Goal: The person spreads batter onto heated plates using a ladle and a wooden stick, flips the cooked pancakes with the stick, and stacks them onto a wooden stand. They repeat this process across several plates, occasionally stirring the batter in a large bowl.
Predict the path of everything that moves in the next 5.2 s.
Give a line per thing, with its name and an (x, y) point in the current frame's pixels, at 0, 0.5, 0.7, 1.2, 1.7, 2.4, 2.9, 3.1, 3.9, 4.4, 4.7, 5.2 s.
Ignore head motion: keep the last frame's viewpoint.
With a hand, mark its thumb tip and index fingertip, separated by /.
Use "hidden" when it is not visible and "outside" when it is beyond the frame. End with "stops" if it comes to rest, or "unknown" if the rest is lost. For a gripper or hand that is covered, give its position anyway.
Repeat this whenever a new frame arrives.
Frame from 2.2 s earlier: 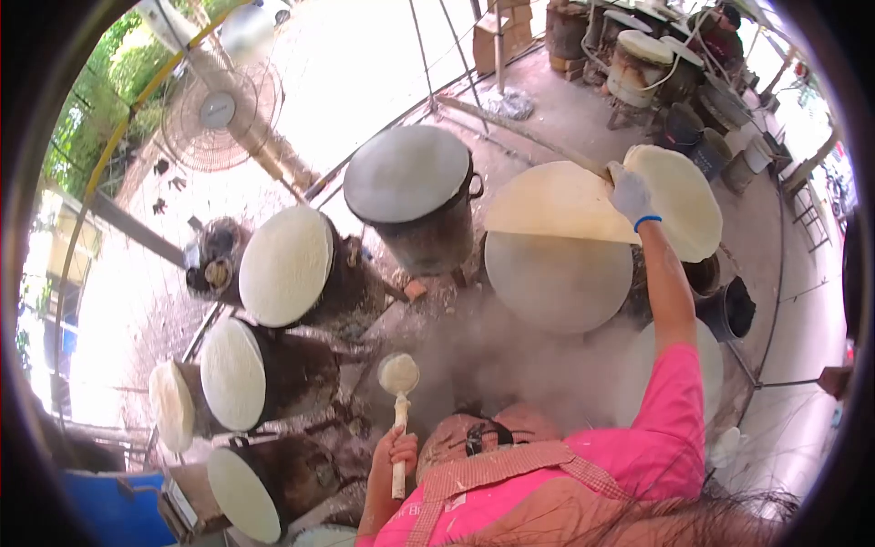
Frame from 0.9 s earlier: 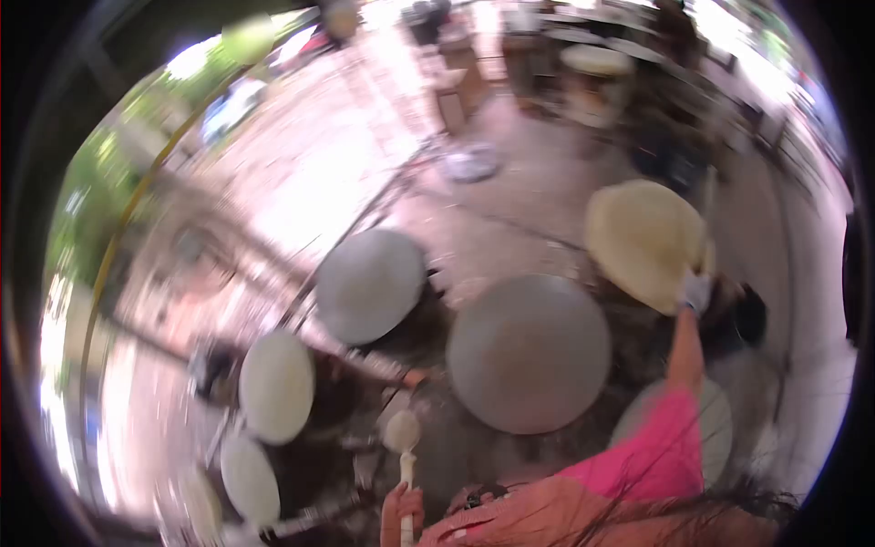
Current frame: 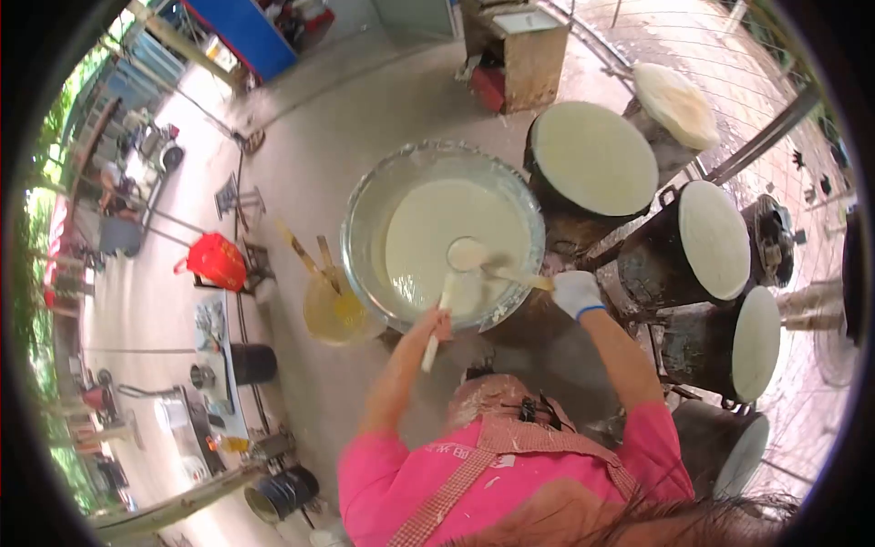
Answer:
metal ladle with pale handle: (451, 287) (448, 269) (418, 212) (481, 260) (699, 396) (750, 473) (788, 450) (767, 421) (764, 405) (747, 398) (748, 403) (740, 403)
long flat wooden stick: (520, 278) (520, 292) (558, 242) (564, 301) (666, 449) (726, 507) (740, 490) (723, 508) (738, 483) (742, 473) (747, 472) (741, 462)
left hand: (451, 311)/(451, 306) (448, 277)/(442, 289) (420, 247)/(415, 268) (465, 263)/(452, 290) (697, 391)/(692, 394) (745, 467)/(751, 469) (775, 446)/(786, 444) (758, 417)/(766, 417) (754, 406)/(761, 399) (736, 404)/(739, 391) (740, 408)/(743, 397) (733, 409)/(735, 399)
right hand: (560, 288)/(568, 287) (556, 331)/(568, 326) (588, 280)/(599, 266) (595, 345)/(596, 344) (645, 489)/(643, 487) (699, 519)/(699, 520) (727, 496)/(725, 495) (721, 492)/(718, 493) (722, 495)/(721, 493) (723, 495)/(722, 492) (729, 493)/(726, 491) (719, 494)/(718, 490)

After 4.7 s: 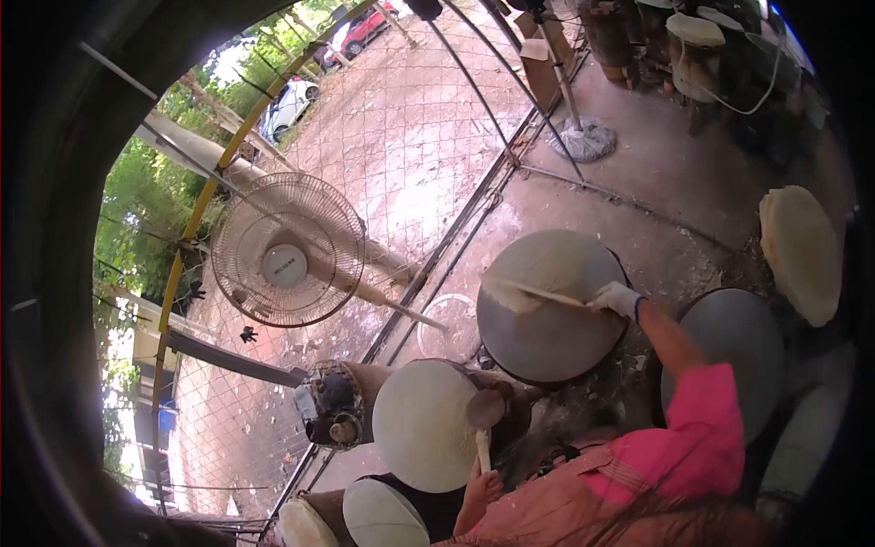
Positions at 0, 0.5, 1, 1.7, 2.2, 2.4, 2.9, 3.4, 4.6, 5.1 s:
metal ladle with pale handle: (483, 438) (490, 454) (491, 465) (484, 482) (462, 508) (452, 508) (467, 493) (490, 478) (468, 463) (493, 385)
long flat wooden stick: (550, 295) (546, 320) (554, 338) (616, 371) (574, 391) (573, 389) (608, 343) (589, 366) (618, 294) (618, 339)
left hand: (494, 474)/(482, 453) (500, 485)/(491, 463) (502, 495)/(494, 506) (482, 511)/(486, 497) (463, 533)/(454, 540) (452, 533)/(449, 540) (460, 525)/(457, 534) (483, 501)/(475, 512) (466, 483)/(460, 492) (501, 394)/(495, 400)
right hand: (593, 304)/(592, 305) (603, 319)/(599, 316) (626, 321)/(615, 319) (646, 441)/(648, 431) (582, 434)/(588, 424) (588, 426)/(594, 421) (615, 385)/(620, 381) (608, 395)/(614, 389) (624, 329)/(628, 325) (637, 377)/(643, 375)

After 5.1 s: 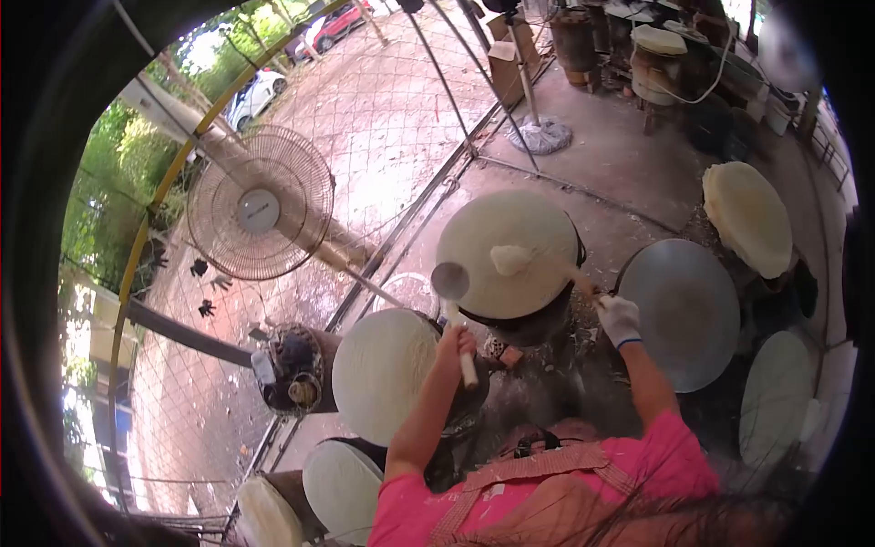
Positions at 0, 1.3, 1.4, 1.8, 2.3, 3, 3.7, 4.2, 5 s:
metal ladle with pale handle: (455, 317) outside outside outside hidden outside (683, 365) (688, 284) (604, 352)
long flat wooden stick: (571, 273) outside outside outside outside outside (749, 393) (749, 339) (699, 312)
left hand: (463, 327)/(458, 332) outside outside outside unknown
right hand: (593, 309)/(599, 307) (481, 534)/(481, 525) outside outside outside outside (748, 445)/(750, 439) (736, 400)/(736, 392) (706, 367)/(706, 362)

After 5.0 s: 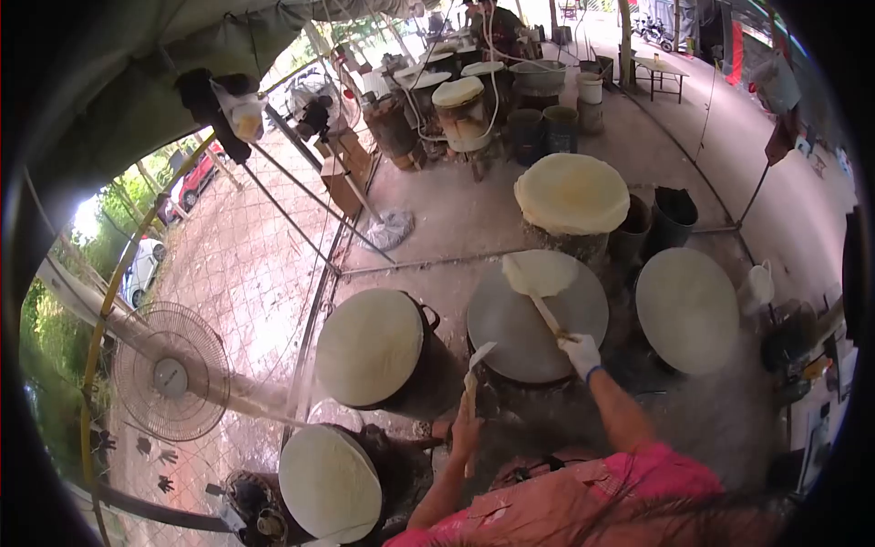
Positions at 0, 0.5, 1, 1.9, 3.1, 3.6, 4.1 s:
metal ladle with pale handle: (472, 383) (454, 409) (476, 445) (473, 463) (493, 500) (473, 504) (469, 512)
long flat wooden stick: (539, 304) (578, 298) (542, 296) (540, 322) (514, 341) (579, 383) (551, 387)
left hand: (477, 421)/(464, 394) (473, 441)/(451, 418) (498, 469)/(475, 455) (498, 479)/(478, 471) (511, 510)/(510, 519) (483, 515)/(478, 523) (473, 538)/outside
right hand: (574, 339)/(575, 336) (596, 330)/(595, 330) (590, 314)/(585, 314) (590, 309)/(588, 310) (572, 298)/(568, 300) (611, 412)/(610, 405) (581, 413)/(583, 405)

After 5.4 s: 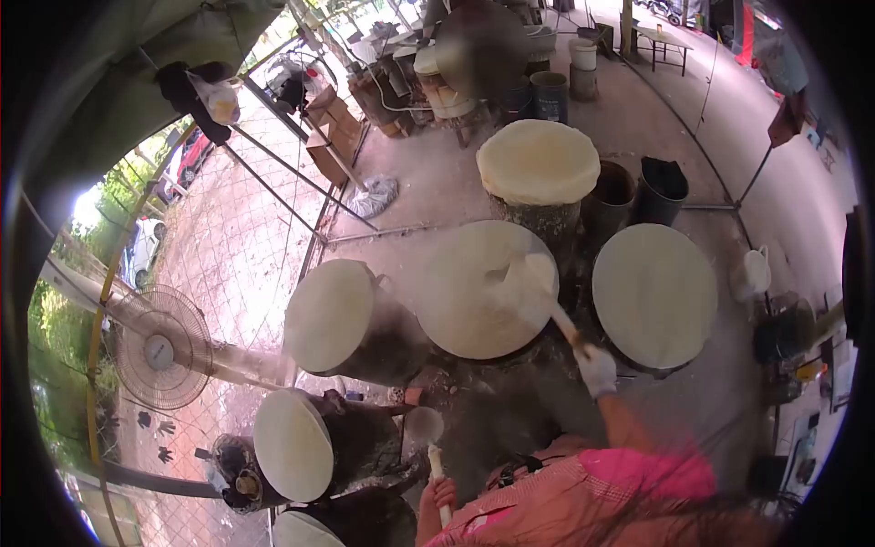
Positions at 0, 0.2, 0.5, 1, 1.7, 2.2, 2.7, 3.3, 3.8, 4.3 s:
metal ladle with pale handle: (435, 459) (441, 461) (436, 465) (405, 437) (453, 346) (430, 415) (401, 498) outside outside outside
long flat wooden stick: (554, 308) (524, 245) (512, 310) (553, 259) (558, 303) (482, 348) (372, 395) (357, 486) (305, 479) (174, 472)
thin round pancake: (293, 444) (293, 444) (293, 444) (293, 444) (293, 444) (293, 444) (293, 444) (293, 444) (281, 450) (195, 442)
left hand: (440, 509)/(437, 517) (443, 484)/(440, 495) (434, 479)/(431, 492) (423, 462)/(424, 470) (470, 353)/(461, 348) (436, 425)/(433, 430) (408, 500)/(413, 510) outside outside outside
right hand: (569, 344)/(574, 342) (558, 288)/(560, 286) (544, 337)/(548, 331) (570, 318)/(573, 313) (583, 352)/(590, 352) (536, 405)/(541, 392) (431, 396)/(435, 386) (375, 442)/(365, 437) (288, 429)/(286, 428) (174, 421)/(169, 418)

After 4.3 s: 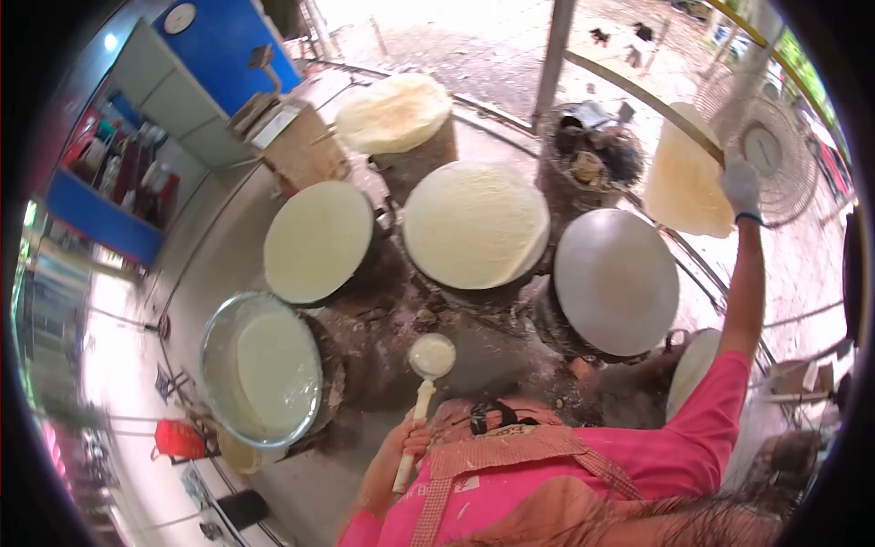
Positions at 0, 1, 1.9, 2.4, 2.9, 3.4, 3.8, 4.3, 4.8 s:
metal ladle with pale handle: (424, 397) (334, 351) (330, 382) (347, 409) (342, 416) (334, 386) (326, 365) (284, 369) (278, 416)
long flat wooden stick: (649, 101) (423, 80) (430, 243) (450, 307) (399, 120) (376, 17) (433, 108) (365, 107) (271, 382)
thin round pancake: (688, 175) (379, 95) (387, 113) (387, 113) (387, 113) hidden hidden hidden hidden
thin round pancake: (474, 224) (474, 224) (474, 224) (474, 224) (462, 164) (369, 89) (393, 109) (386, 117) (386, 117)
left hand: (419, 419)/(412, 429) (342, 373)/(341, 379) (329, 400)/(324, 411) (346, 426)/(343, 437) (344, 434)/(342, 446) (338, 401)/(339, 414) (324, 365)/(325, 377) (291, 387)/(299, 397) (285, 411)/(286, 414)
right hand: (722, 164)/(727, 158) (427, 70)/(425, 77) (483, 274)/(490, 254) (512, 277)/(503, 266) (488, 132)/(488, 126) (393, 38)/(398, 44) (436, 103)/(434, 107) (389, 130)/(394, 132) (284, 354)/(290, 344)

